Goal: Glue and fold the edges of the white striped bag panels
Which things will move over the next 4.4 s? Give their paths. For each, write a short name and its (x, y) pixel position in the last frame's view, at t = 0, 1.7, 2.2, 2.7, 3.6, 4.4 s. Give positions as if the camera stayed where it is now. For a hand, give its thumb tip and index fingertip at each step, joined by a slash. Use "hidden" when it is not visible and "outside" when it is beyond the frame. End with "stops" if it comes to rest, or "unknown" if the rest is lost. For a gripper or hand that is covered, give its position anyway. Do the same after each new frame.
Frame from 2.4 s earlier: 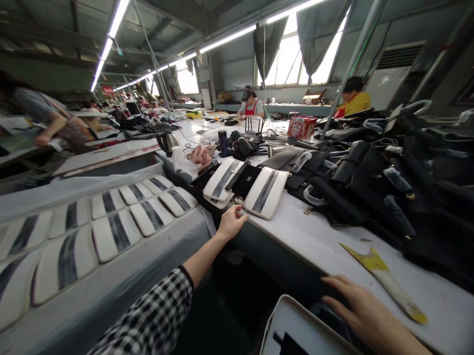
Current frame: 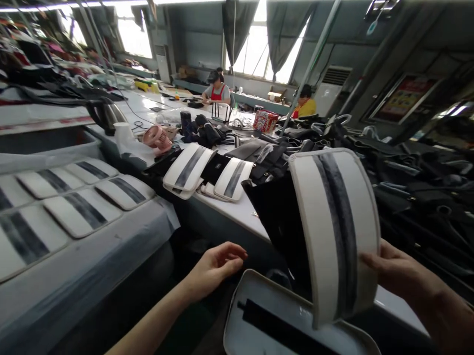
white panel with dark stripe: hidden hidden (314, 349) (305, 346) (304, 339) (307, 343)
bag body with white rimmed base: (296, 327) outside outside (305, 347) (304, 342) (307, 343)
left hand: (243, 262)/(246, 258) (234, 293)/(238, 292) (234, 286)/(246, 291) (237, 280)/(249, 290) (237, 285)/(250, 295) (239, 289)/(249, 288)

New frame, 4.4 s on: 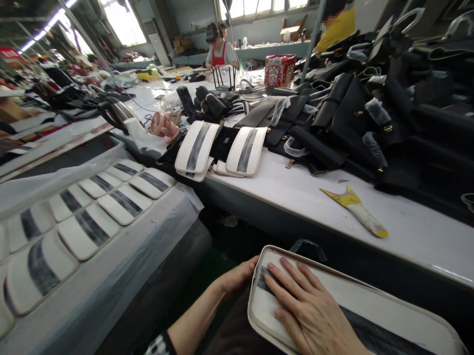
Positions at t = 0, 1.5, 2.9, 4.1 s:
white panel with dark stripe: (348, 323) (368, 345) (355, 321) (357, 320)
bag body with white rimmed base: (348, 325) (368, 350) (355, 323) (357, 321)
left hand: (260, 266)/(275, 263) (259, 294)/(262, 274) (273, 280)/(257, 269) (260, 275)/(259, 251)
right hand: (280, 309)/(266, 278) (281, 317)/(272, 281) (281, 309)/(274, 272) (276, 317)/(273, 272)

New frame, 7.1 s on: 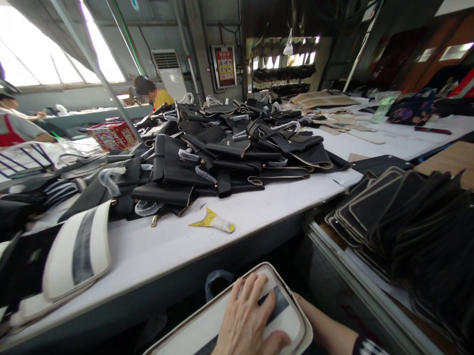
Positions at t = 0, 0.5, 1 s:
white panel with dark stripe: (230, 330) (224, 336) (222, 348)
bag body with white rimmed base: (231, 332) (226, 338) (223, 350)
left hand: (289, 342)/(279, 297) (288, 353)/(278, 292) (286, 354)/(287, 302)

